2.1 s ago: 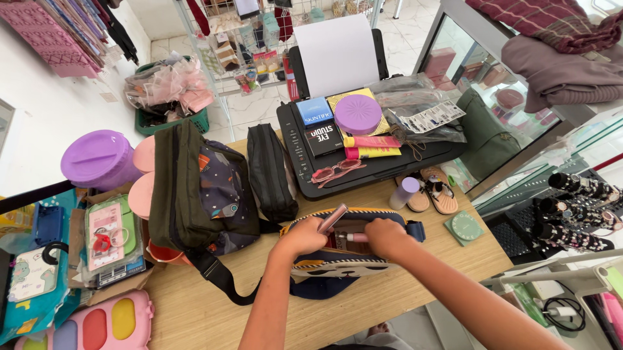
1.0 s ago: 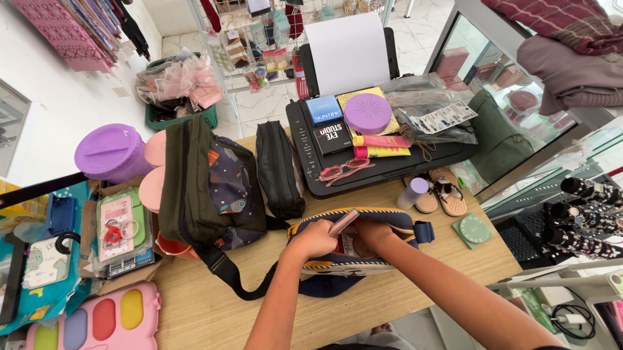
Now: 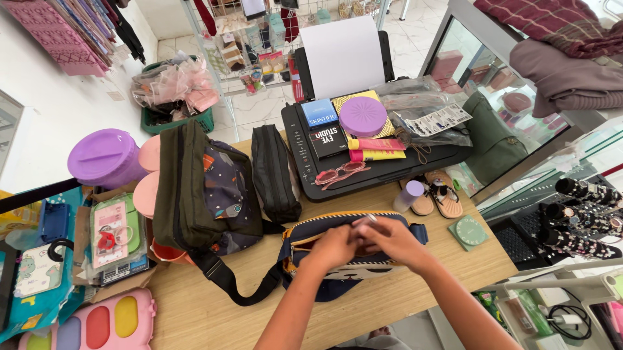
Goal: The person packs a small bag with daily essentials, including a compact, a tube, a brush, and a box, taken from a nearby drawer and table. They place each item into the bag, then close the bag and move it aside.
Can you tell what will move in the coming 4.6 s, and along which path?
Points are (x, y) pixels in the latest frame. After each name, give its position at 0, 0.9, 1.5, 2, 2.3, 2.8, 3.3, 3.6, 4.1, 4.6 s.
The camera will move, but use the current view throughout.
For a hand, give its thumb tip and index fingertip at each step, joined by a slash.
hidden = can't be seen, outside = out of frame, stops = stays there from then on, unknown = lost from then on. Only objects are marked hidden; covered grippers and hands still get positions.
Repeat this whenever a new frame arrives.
navy bag with yellow trim: (346, 255) (348, 249) (349, 248) (354, 250) (353, 249) (349, 249) (336, 238) stops
left hand: (361, 242)/(351, 240) (371, 258)/(363, 216) (371, 257)/(365, 215) (372, 267)/(370, 220) (369, 267)/(372, 219) (366, 246)/(366, 225) (426, 243)/(426, 198) (502, 261)/(513, 216) (622, 306)/outside outside
right hand: (364, 232)/(357, 228) (373, 241)/(373, 234) (371, 249)/(373, 232) (375, 249)/(377, 234) (376, 246)/(376, 236) (381, 235)/(370, 231) (443, 218)/(442, 202) (518, 243)/(518, 227) outside (614, 334)/outside

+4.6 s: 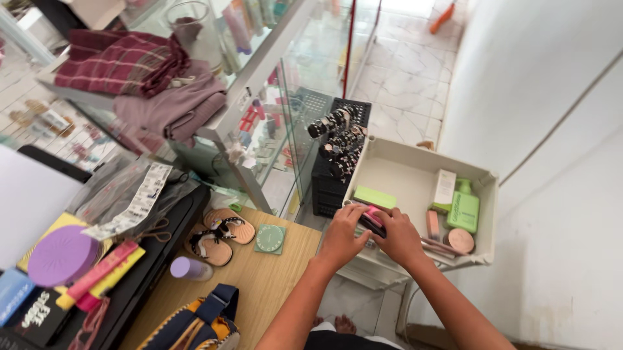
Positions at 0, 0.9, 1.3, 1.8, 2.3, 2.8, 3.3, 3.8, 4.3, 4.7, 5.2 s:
bunch of black and pink makeup pens: (372, 226) (368, 217) (371, 218) (378, 213) (366, 222) (365, 217) (370, 215) (373, 215) (367, 217) stops
small peach cosmetic bottle: (433, 225) (433, 225) (433, 225) (433, 225) (433, 225) (420, 217) (405, 208) (387, 198) (377, 212) (380, 217) (379, 217)
round rose-gold compact: (460, 240) (460, 240) (460, 240) (460, 240) (460, 240) (460, 240) (460, 240) (460, 240) (460, 240) (448, 231) (451, 224)
left hand: (369, 233)/(366, 207) (362, 225)/(364, 203) (365, 226)/(366, 221) (386, 223)/(387, 224) (372, 210)/(379, 213) (370, 206)/(378, 204) (371, 196)/(382, 202) (371, 192)/(382, 199) stops
right hand: (373, 237)/(376, 213) (380, 232)/(383, 216) (386, 233)/(386, 224) (385, 230)/(389, 225) (379, 230)/(378, 221) (427, 204)/(440, 218) (423, 207)/(433, 212) (388, 204)/(399, 206) (380, 206)/(383, 207) (445, 213)/(462, 211) (446, 228)/(466, 217)

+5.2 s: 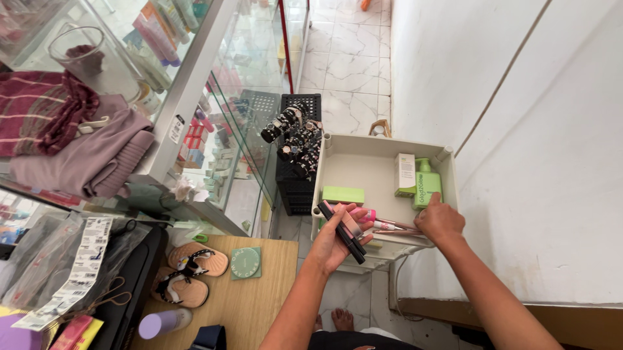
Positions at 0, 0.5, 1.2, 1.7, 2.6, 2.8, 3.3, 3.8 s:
navy bag with yellow trim: (208, 339) (208, 339) (208, 339) (208, 339) (208, 339) (208, 339) outside outside
bunch of black and pink makeup pens: (342, 232) (340, 237) (319, 267) (242, 335) outside outside outside outside
small peach cosmetic bottle: (352, 226) (349, 230) (285, 277) (226, 320) outside outside outside outside
round rose-gold compact: (423, 211) (423, 205) (333, 244) (246, 316) outside outside outside outside
left hand: (340, 207)/(354, 205) (336, 212)/(351, 209) (315, 240)/(326, 235) (229, 311)/(242, 298) outside outside outside outside
right hand: (419, 218)/(436, 202) (410, 213)/(431, 197) (328, 259)/(326, 218) (264, 298)/(251, 285) outside outside outside outside

